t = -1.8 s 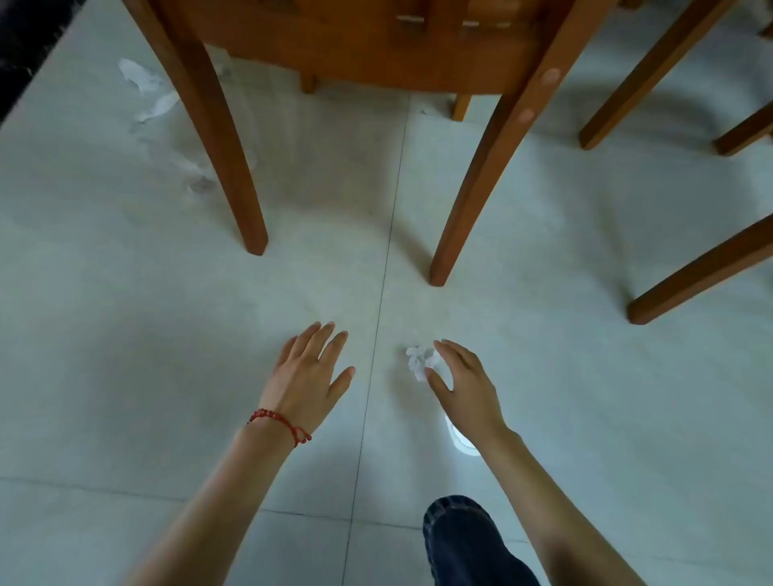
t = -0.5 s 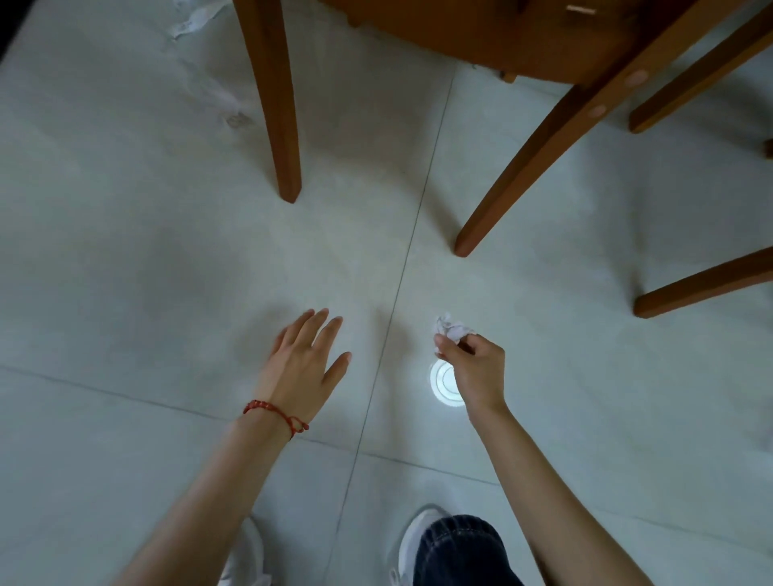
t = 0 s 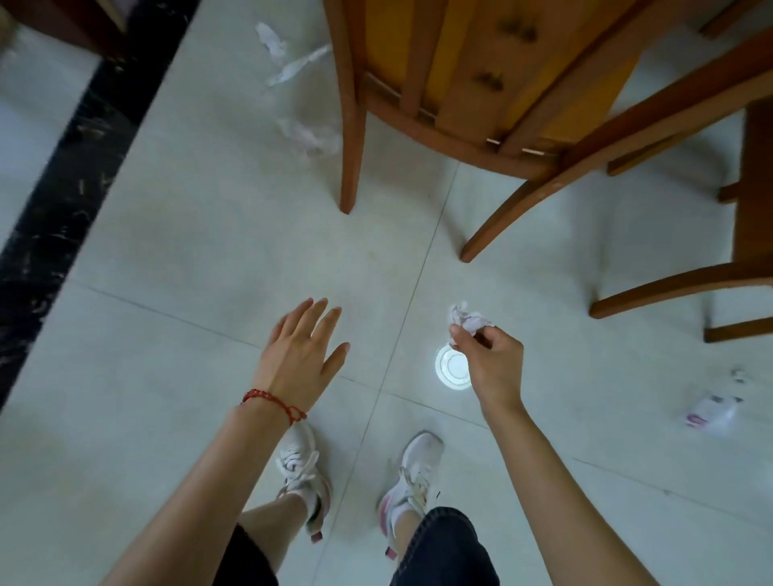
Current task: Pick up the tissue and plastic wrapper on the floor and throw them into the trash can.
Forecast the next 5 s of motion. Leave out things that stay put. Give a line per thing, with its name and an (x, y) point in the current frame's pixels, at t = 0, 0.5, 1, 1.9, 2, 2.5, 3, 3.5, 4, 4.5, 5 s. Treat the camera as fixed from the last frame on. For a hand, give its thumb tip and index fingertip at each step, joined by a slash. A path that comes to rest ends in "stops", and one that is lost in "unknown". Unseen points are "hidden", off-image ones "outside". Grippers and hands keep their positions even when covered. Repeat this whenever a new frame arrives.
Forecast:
crumpled white tissue: (466, 321) (363, 265) hidden outside outside outside outside outside (332, 53) (346, 75) (343, 80)
long white plastic wrapper: (298, 64) (298, 64) (298, 64) (298, 64) (298, 64) (298, 64) (298, 64) (298, 64) (298, 64) (298, 64) (314, 56)
left hand: (347, 340)/(330, 321) outside/(46, 247) unknown
right hand: (453, 326)/(456, 341) (333, 290)/(323, 329) unknown

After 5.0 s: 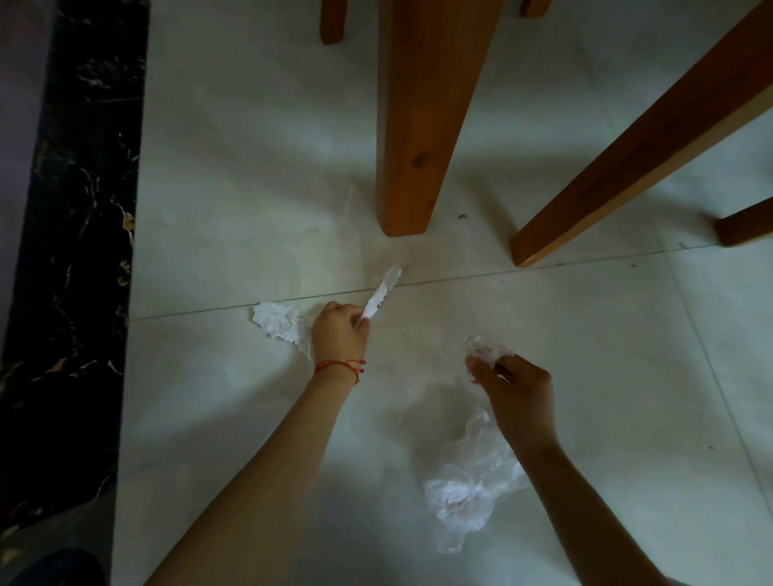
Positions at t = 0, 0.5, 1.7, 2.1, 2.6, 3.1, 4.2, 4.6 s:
crumpled white tissue: (486, 352) (509, 363) hidden hidden hidden hidden hidden hidden
long white plastic wrapper: (372, 307) (356, 373) hidden hidden hidden hidden hidden hidden
left hand: (361, 321)/(363, 318) (355, 347)/(352, 339) unknown
right hand: (468, 358)/(470, 371) (480, 368)/(491, 396) unknown

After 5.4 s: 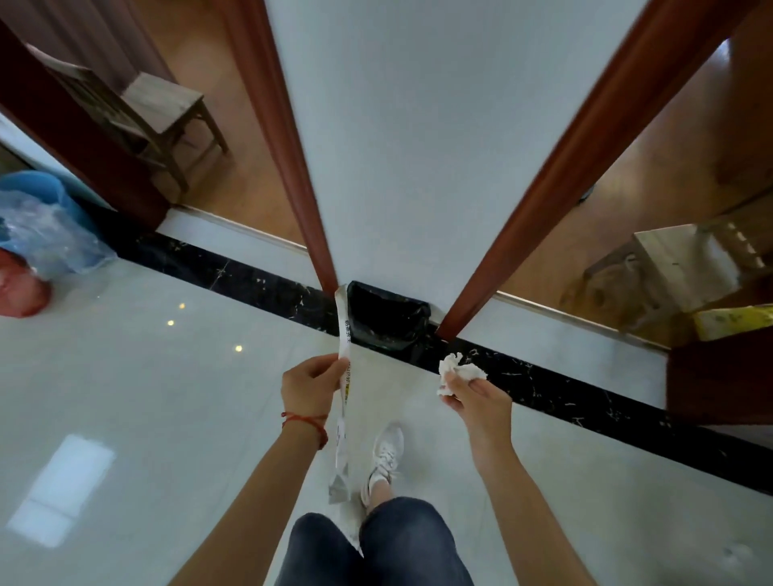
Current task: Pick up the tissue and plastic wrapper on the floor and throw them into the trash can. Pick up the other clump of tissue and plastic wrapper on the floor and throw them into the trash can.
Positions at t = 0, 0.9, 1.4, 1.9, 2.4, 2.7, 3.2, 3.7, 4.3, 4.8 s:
crumpled white tissue: (458, 373) (424, 307) (423, 307) (426, 302) (406, 305) (396, 297) (389, 290) hidden hidden hidden
long white plastic wrapper: (344, 384) (355, 355) (366, 347) (374, 321) (373, 314) stops
left hand: (344, 359)/(343, 354) (360, 311)/(359, 312) (367, 308)/(366, 311) (370, 297)/(371, 300) (364, 300)/(362, 297) (353, 300)/(351, 296) (361, 299)/(358, 292) (394, 278)/(391, 271) (501, 336)/(504, 320) (660, 554)/(642, 516)
right hand: (444, 374)/(445, 385) (417, 312)/(413, 313) (417, 311)/(414, 312) (421, 308)/(419, 307) (399, 309)/(396, 310) (393, 298)/(393, 300) (400, 312)/(412, 305) (437, 303)/(458, 294) (534, 411)/(569, 417) outside

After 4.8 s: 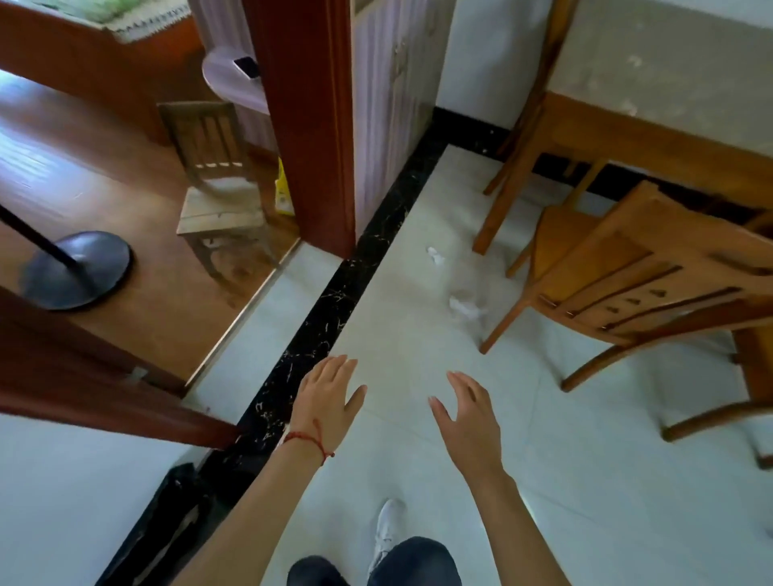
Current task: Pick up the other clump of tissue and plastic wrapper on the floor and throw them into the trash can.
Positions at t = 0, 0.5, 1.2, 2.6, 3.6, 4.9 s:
crumpled white tissue: (435, 255) (435, 255) (435, 255) (435, 255) (438, 259) (451, 279)
left hand: (364, 384)/(351, 372) (422, 287)/(406, 276) (437, 187)/(434, 176) (448, 218)/(446, 213) (440, 263)/(438, 253) (453, 281)/(454, 280)
right hand: (433, 394)/(448, 367) (472, 309)/(487, 294) (482, 199)/(497, 195) (481, 241)/(492, 243) (463, 278)/(472, 275) (455, 299)/(473, 301)

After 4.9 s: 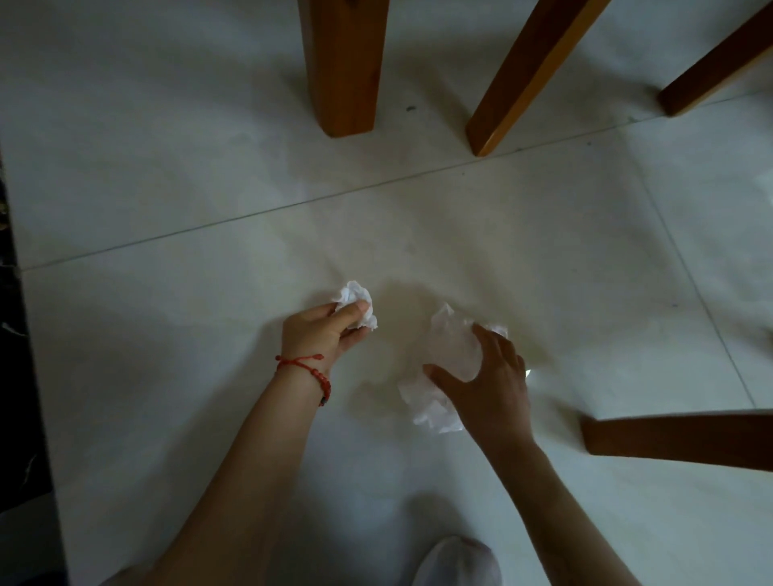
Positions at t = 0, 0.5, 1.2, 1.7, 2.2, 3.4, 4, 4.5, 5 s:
crumpled white tissue: (356, 304) (333, 286) (55, 202) hidden hidden hidden hidden hidden hidden
translucent plastic bag: (449, 369) (423, 320) (436, 219) hidden hidden hidden hidden hidden hidden
left hand: (366, 302)/(366, 295) (339, 283)/(341, 278) (94, 178)/(40, 151) unknown
right hand: (425, 364)/(472, 315) (419, 301)/(427, 294) (408, 149)/(438, 69) unknown

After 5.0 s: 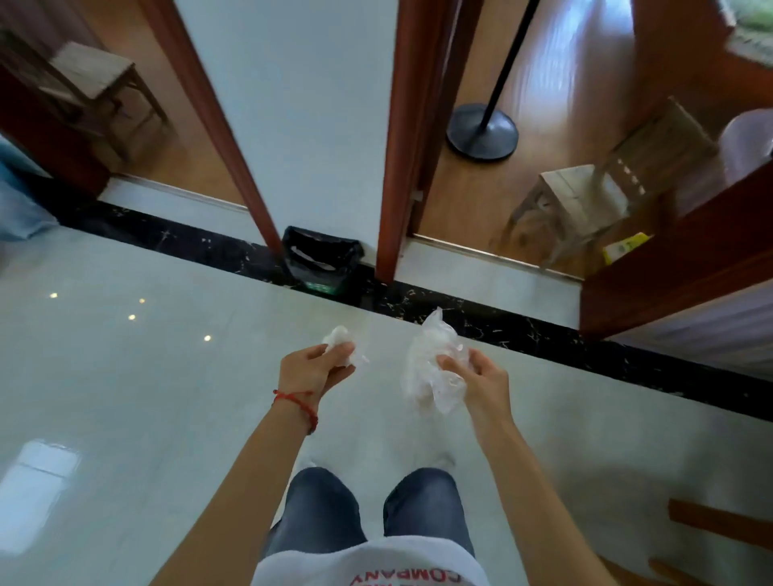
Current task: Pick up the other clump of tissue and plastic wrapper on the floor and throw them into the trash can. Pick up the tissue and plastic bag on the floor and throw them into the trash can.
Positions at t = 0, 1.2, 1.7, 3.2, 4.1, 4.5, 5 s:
crumpled white tissue: (342, 344) (236, 208) (278, 222) hidden hidden hidden hidden
translucent plastic bag: (436, 362) (327, 254) (327, 273) (322, 251) (322, 251) hidden hidden
left hand: (350, 343)/(347, 345) (242, 209)/(243, 214) (282, 220)/(281, 228) (271, 238)/(269, 233) (267, 199)/(264, 202) (277, 186)/(281, 171) (280, 208)/(314, 211)
right hand: (437, 357)/(443, 356) (313, 221)/(317, 225) (321, 244)/(322, 242) (325, 236)/(334, 248) (314, 220)/(333, 211) (325, 213)/(350, 205) (311, 270)/(349, 276)

